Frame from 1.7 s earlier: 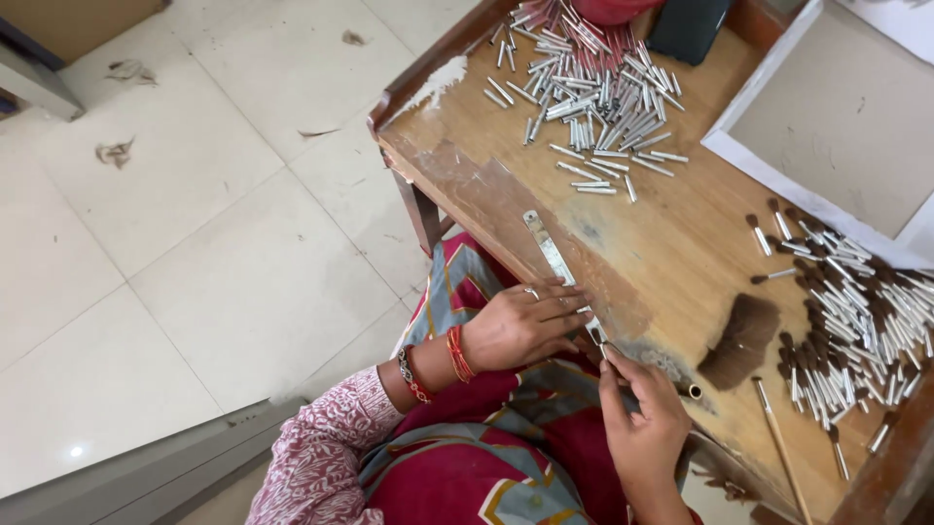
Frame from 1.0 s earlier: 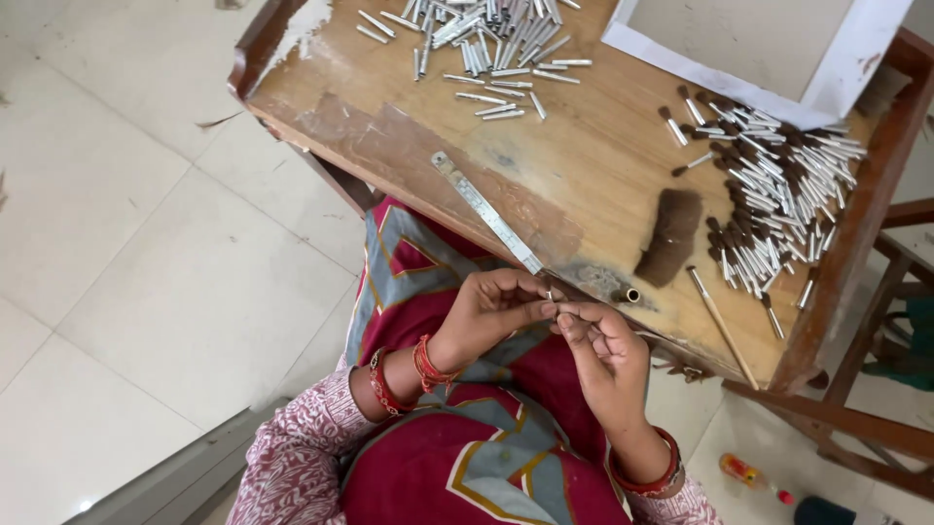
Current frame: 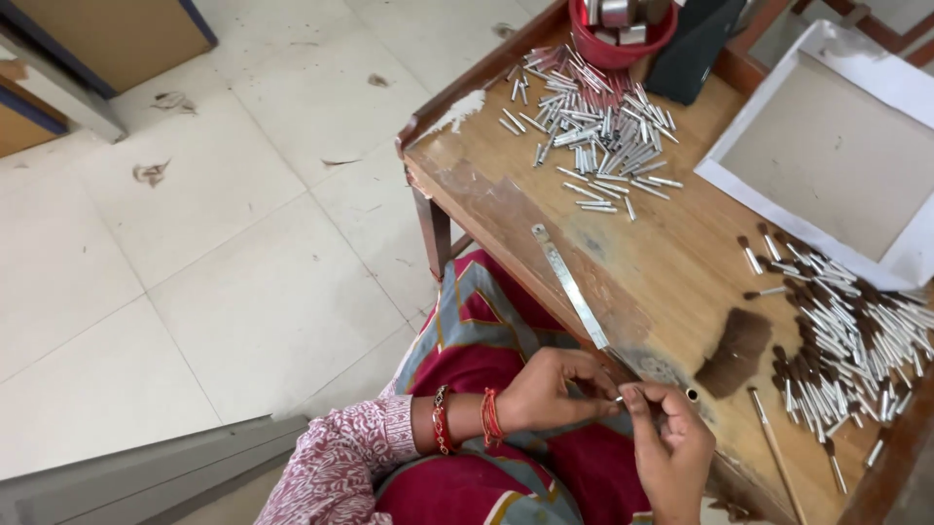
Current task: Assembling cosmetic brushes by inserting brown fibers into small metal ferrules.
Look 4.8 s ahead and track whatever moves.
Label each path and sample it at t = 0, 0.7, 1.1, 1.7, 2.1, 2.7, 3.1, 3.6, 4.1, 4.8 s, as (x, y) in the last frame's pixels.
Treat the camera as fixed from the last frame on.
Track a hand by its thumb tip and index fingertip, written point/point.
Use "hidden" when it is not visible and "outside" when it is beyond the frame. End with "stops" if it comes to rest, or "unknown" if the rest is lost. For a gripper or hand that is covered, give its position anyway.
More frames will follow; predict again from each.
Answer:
small brush head with silver ferrule: (617, 400) (623, 380) (833, 430) hidden hidden hidden hidden hidden hidden hidden
tuft of brown fibers: hidden hidden hidden hidden hidden hidden (703, 412) (697, 413) (691, 425) (673, 434)
left hand: (610, 413)/(609, 398) (617, 391)/(618, 385) (720, 365)/(727, 331) (714, 382)/(760, 342) (713, 398)/(785, 340) (704, 394)/(771, 341) (708, 391)/(775, 336) (729, 371)/(763, 315) (667, 426)/(672, 404) (664, 437)/(665, 442)
right hand: (630, 394)/(628, 389) (634, 410)/(645, 394) (818, 426)/(837, 416) (736, 444)/(723, 407) (722, 433)/(727, 413) (716, 427)/(721, 416) (714, 434)/(715, 418) (701, 430)/(708, 413) (688, 437)/(698, 423) (675, 450)/(691, 437)

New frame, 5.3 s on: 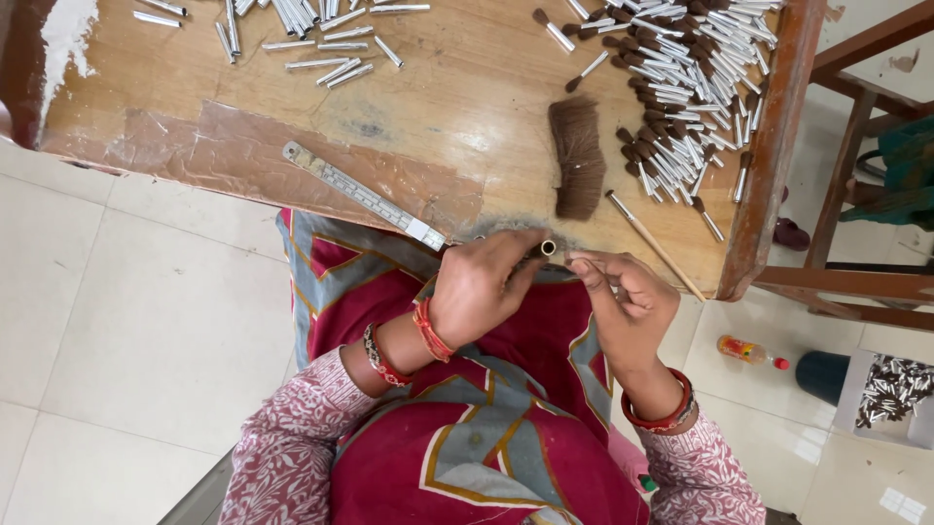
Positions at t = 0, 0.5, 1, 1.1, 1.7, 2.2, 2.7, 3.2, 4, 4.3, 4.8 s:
small brass shaping cup: (547, 248) (552, 258) (556, 266) (555, 265) (549, 241) (546, 247) (552, 246) (556, 240) (552, 245) stops
tuft of brown fibers: (563, 261) (556, 258) (558, 265) (557, 264) (549, 241) (545, 247) (551, 246) (555, 239) (553, 246) stops
left hand: (536, 262)/(543, 233) (538, 267)/(551, 247) (537, 281)/(540, 226) (536, 282)/(538, 224) (495, 219)/(494, 183) (383, 77)/(382, 73) (376, 74)/(381, 66) (397, 132)/(394, 128) (544, 275)/(527, 240) (554, 274)/(541, 238) (542, 266)/(538, 244)
right hand: (580, 266)/(580, 262) (567, 267)/(568, 255) (553, 292)/(563, 248) (552, 292)/(564, 247) (547, 252)/(549, 235) (543, 260)/(543, 241) (549, 260)/(550, 240) (543, 254)/(548, 237) (562, 264)/(556, 233) (565, 271)/(561, 241) (561, 274)/(562, 242)

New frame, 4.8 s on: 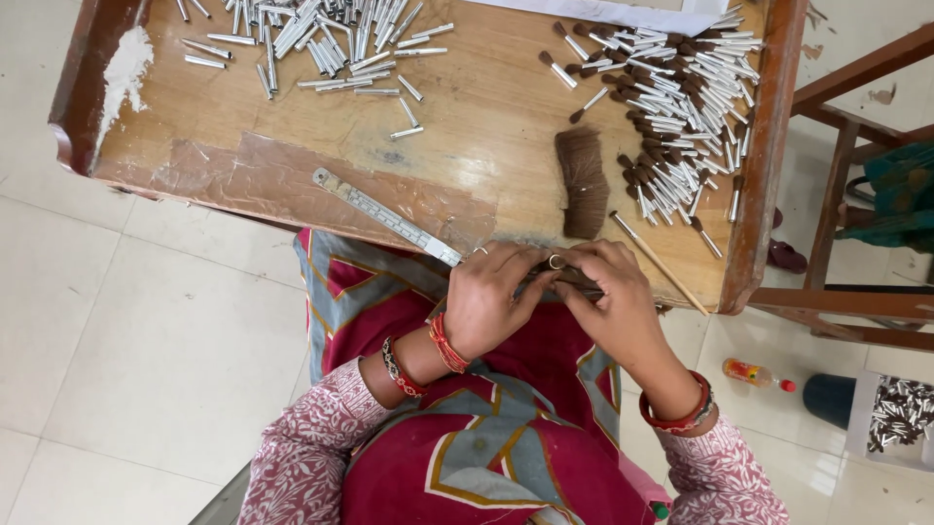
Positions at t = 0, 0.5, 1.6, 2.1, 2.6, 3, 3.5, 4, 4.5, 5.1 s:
tuft of brown fibers: (556, 261) (556, 261) (550, 301) (541, 316) (538, 314) (546, 295) (549, 299) (560, 315) (551, 306) (553, 305)
silver metal ferrule: (406, 133) (406, 133) (406, 133) (406, 133) (406, 133) (413, 131) (527, 284) (551, 313) (546, 304) (545, 301)
left hand: (545, 275)/(540, 254) (545, 277)/(541, 258) (539, 306)/(552, 312) (533, 313)/(533, 314) (530, 312)/(535, 316) (409, 129)/(403, 130) (521, 282)/(531, 266) (536, 296)/(541, 294) (531, 291)/(531, 284) (530, 293)/(532, 288)
right hand: (563, 283)/(563, 253) (557, 272)/(556, 253) (568, 306)/(566, 295) (550, 331)/(554, 294) (555, 327)/(543, 310) (570, 308)/(563, 292) (571, 309)/(570, 297) (572, 314)/(573, 303) (558, 309)/(560, 294) (558, 313)/(557, 284)

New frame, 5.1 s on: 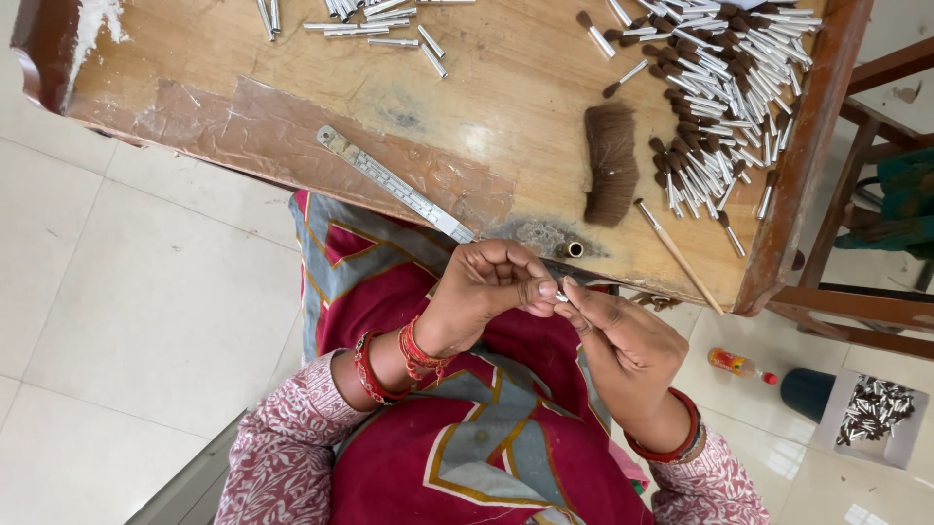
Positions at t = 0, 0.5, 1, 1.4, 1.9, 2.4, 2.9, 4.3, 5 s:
tuft of brown fibers: (566, 299) (575, 301) (577, 307) (585, 292) (584, 292) hidden hidden hidden hidden
silver metal ferrule: (560, 296) (560, 292) (565, 302) (570, 289) (568, 277) (539, 229) (553, 244) (570, 282) (514, 273)
thin wooden stick with metal tip: (679, 257) (679, 257) (679, 257) (679, 257) (679, 257) (632, 296) (607, 307) (700, 248) (700, 248)
left hand: (542, 284)/(544, 279) (543, 289)/(540, 273) (547, 290)/(551, 286) (544, 281)/(546, 275) (560, 289)/(567, 273) (533, 235)/(536, 223) (549, 254)/(547, 245) (560, 298)/(564, 281) (461, 281)/(468, 261)
right hand: (570, 308)/(575, 279) (573, 324)/(589, 283) (583, 321)/(581, 297) (558, 326)/(587, 281) (578, 295)/(594, 282) (620, 290)/(624, 268) (590, 299)/(592, 274) (581, 280)/(583, 270) (519, 288)/(526, 272)

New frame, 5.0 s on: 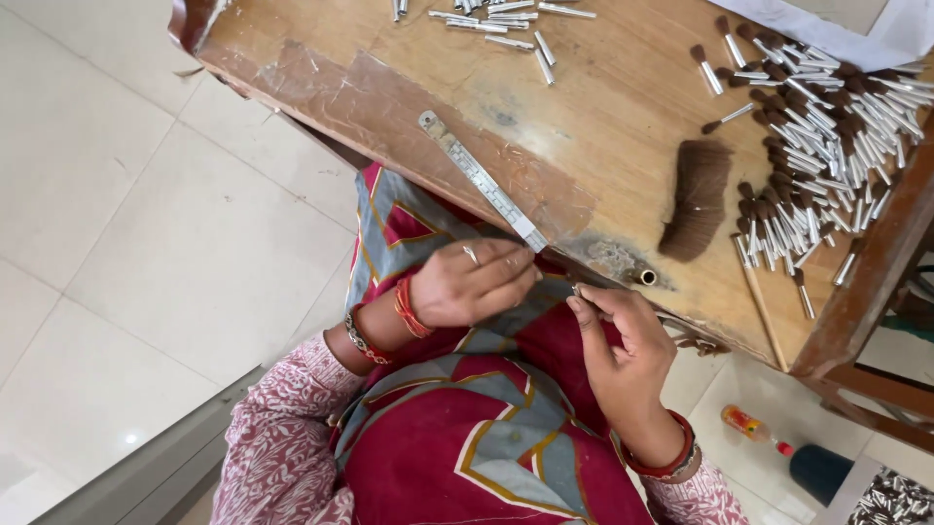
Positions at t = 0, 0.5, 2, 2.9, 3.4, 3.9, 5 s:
silver metal ferrule: (576, 290) (551, 263) hidden hidden hidden hidden hidden
tuft of brown fibers: hidden hidden hidden hidden (656, 288) (658, 292) (639, 333)
left hand: (519, 288)/(533, 270) (488, 245)/(516, 218) (678, 246)/(713, 193) (662, 261)/(730, 191) (672, 248)/(746, 179) (614, 242)/(616, 199) (626, 330)/(625, 331)
right hand: (574, 306)/(584, 292) (557, 279)/(559, 261) (701, 307)/(678, 274) (671, 295)/(678, 287) (664, 299)/(669, 288) (657, 304)/(660, 293) (650, 340)/(661, 330)

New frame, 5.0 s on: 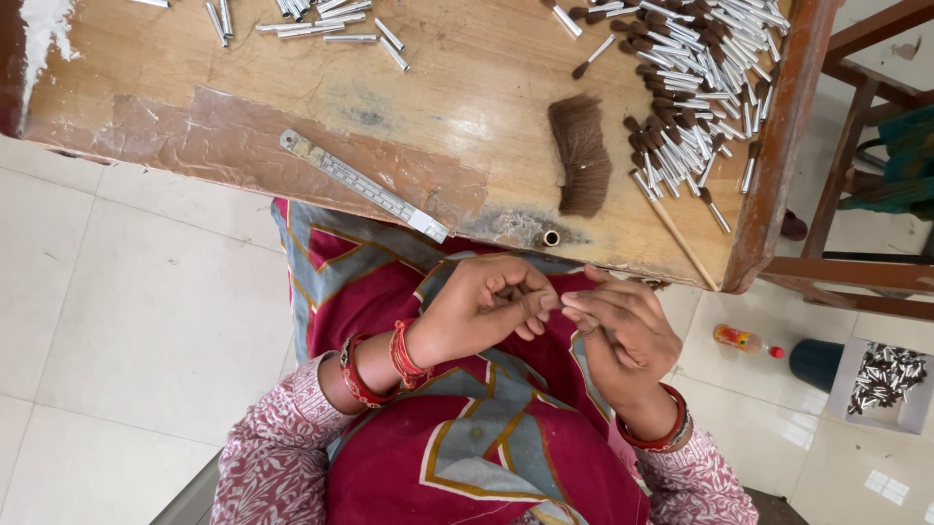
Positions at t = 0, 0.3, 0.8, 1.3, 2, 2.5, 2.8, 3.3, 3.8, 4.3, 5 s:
small brass shaping cup: (550, 238) (550, 244) (559, 253) (558, 259) (561, 249) (562, 255) (570, 248) (564, 242) (558, 247) stops
tuft of brown fibers: (559, 302) (566, 258) (564, 254) (562, 257) (564, 246) (564, 252) (572, 248) (566, 242) (559, 245) stops
left hand: (548, 301)/(549, 302) (538, 258)/(542, 231) (535, 262)/(555, 241) (539, 275)/(543, 224) (477, 165)/(481, 143) (423, 83)/(424, 76) (428, 108)/(423, 97) (537, 254)/(526, 229) (538, 268)/(521, 236) (530, 270)/(515, 237) (541, 278)/(527, 246)
right hand: (569, 307)/(574, 295) (585, 263)/(586, 256) (571, 265)/(573, 246) (560, 283)/(569, 244) (561, 257)/(564, 236) (558, 260)/(567, 244) (561, 254)/(568, 235) (563, 253)/(568, 235) (557, 255)/(560, 237) (551, 259)/(562, 244) (550, 266)/(559, 232)

